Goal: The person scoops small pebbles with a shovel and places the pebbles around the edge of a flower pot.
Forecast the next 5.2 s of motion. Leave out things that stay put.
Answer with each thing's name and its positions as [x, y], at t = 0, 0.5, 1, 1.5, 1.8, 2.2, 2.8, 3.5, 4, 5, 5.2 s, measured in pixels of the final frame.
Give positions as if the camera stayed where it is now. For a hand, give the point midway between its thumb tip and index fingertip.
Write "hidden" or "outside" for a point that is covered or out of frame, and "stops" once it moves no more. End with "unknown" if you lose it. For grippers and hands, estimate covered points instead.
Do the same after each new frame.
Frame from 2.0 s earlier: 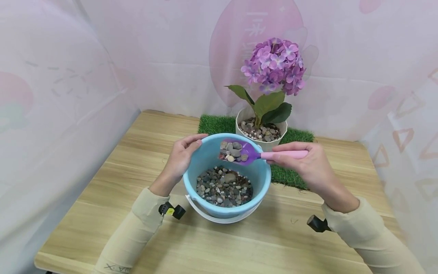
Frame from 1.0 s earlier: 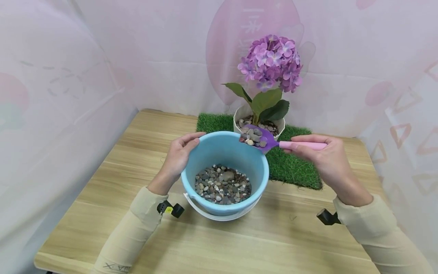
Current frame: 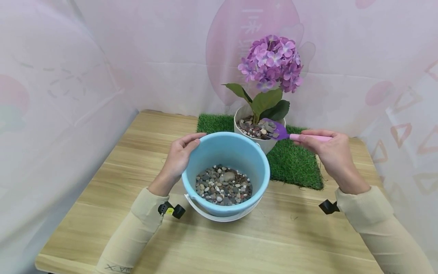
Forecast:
purple shovel with pink handle: [289, 137] [290, 136] [292, 135] [293, 128] [288, 124] [288, 120] [286, 116] [289, 115] [296, 116] [311, 118] [307, 120]
right hand: [292, 135] [292, 133] [293, 132] [293, 123] [285, 120] [283, 119] [280, 118] [284, 117] [291, 118] [307, 120] [304, 123]

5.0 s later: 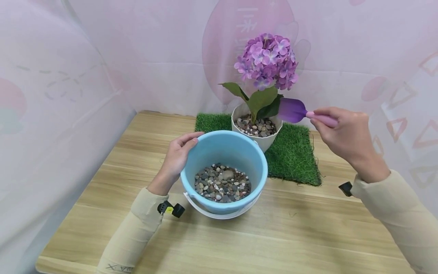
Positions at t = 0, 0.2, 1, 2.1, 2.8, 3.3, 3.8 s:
purple shovel with pink handle: [307, 114] [304, 116] [282, 126] [250, 151] [239, 163] [232, 167] [221, 178]
right hand: [304, 117] [301, 119] [282, 132] [249, 154] [234, 164] [225, 166] [215, 177]

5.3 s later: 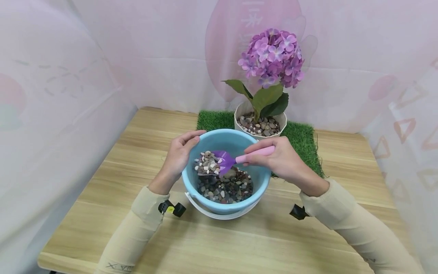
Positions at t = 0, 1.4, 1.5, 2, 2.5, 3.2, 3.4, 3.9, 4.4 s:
purple shovel with pink handle: [235, 160] [261, 147] [263, 146] [272, 139] [277, 131] [274, 128] [271, 126] [268, 125] [267, 123]
right hand: [239, 156] [265, 143] [267, 143] [277, 137] [282, 129] [276, 125] [274, 124] [268, 121] [268, 118]

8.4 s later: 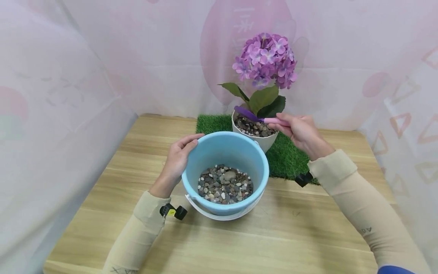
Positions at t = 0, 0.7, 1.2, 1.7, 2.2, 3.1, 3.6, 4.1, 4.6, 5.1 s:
purple shovel with pink handle: [264, 120] [265, 124] [266, 121] [272, 124] [286, 127] [333, 134] [345, 143] [348, 153] [345, 160] [341, 165]
right hand: [267, 114] [267, 119] [270, 117] [275, 120] [290, 126] [333, 136] [343, 143] [345, 152] [343, 160] [334, 169]

